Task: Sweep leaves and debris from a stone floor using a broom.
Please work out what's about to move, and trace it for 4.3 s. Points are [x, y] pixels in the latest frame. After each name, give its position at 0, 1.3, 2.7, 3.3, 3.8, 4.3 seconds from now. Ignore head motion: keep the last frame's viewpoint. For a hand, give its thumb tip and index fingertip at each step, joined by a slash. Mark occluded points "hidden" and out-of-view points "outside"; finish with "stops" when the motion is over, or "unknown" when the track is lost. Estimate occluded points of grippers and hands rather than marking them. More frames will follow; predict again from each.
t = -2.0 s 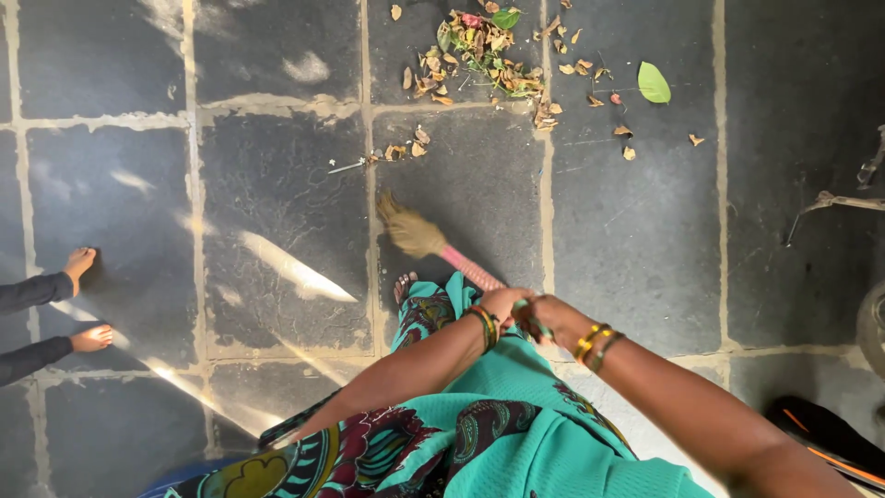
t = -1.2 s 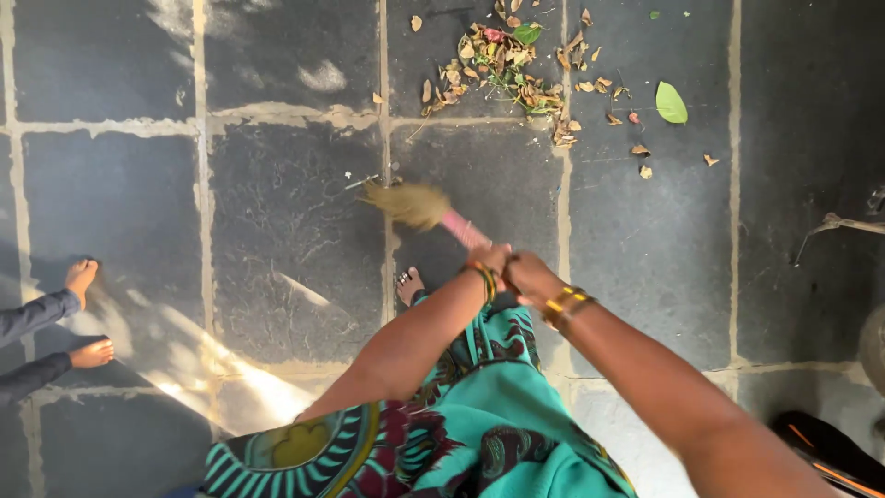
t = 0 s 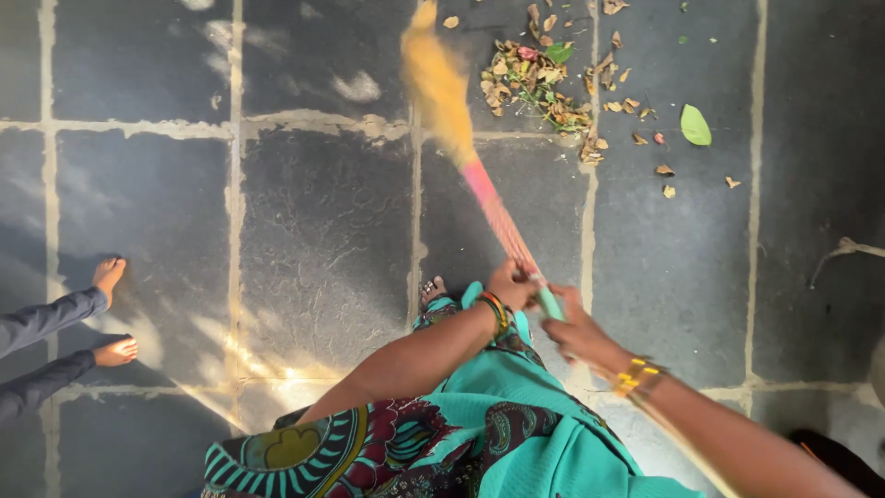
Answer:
grass broom with pink handle: [478, 180] [508, 195] [630, 236] [706, 277] [673, 171] [729, 333]
pile of dry leaves and debris: [539, 83] [539, 83] [539, 83] [539, 83] [639, 37] [545, 44]
left hand: [542, 280]/[533, 271] [550, 261]/[543, 251] [655, 295]/[649, 286] [701, 376]/[692, 356] [644, 255]/[643, 237] [667, 388]/[670, 372]
right hand: [544, 324]/[547, 290] [544, 287]/[561, 261] [681, 297]/[682, 288] [711, 386]/[700, 383] [672, 265]/[664, 263] [704, 384]/[691, 384]

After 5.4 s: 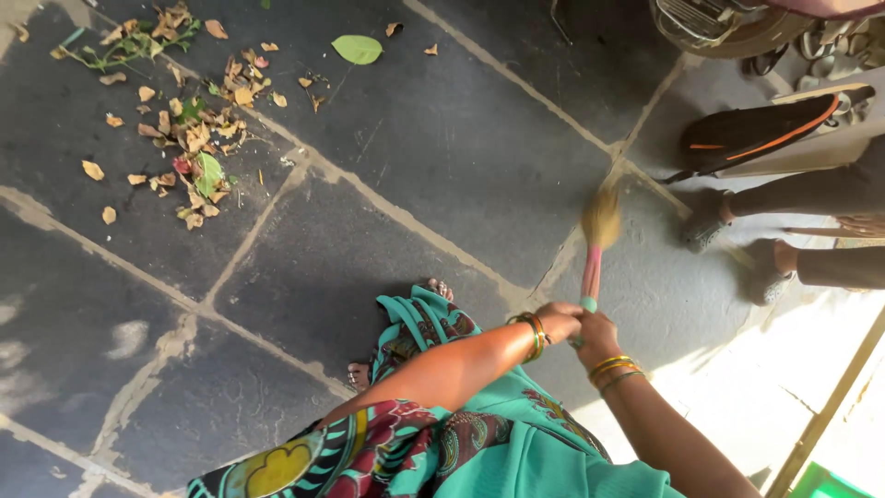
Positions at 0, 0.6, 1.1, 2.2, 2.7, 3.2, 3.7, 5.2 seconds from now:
grass broom with pink handle: [593, 257] [450, 136] [580, 241] [445, 61] outside outside outside outside
large green leaf: [357, 48] [357, 48] [357, 48] [357, 48] outside outside stops
left hand: [583, 330]/[595, 319] [527, 228]/[518, 221] [605, 306]/[585, 301] [502, 107]/[499, 133] [509, 71]/[508, 97] [496, 29]/[493, 43] outside outside
right hand: [563, 310]/[560, 308] [508, 222]/[505, 211] [564, 294]/[558, 300] [480, 129]/[479, 141] [485, 95]/[478, 106] [464, 44]/[464, 54] outside outside

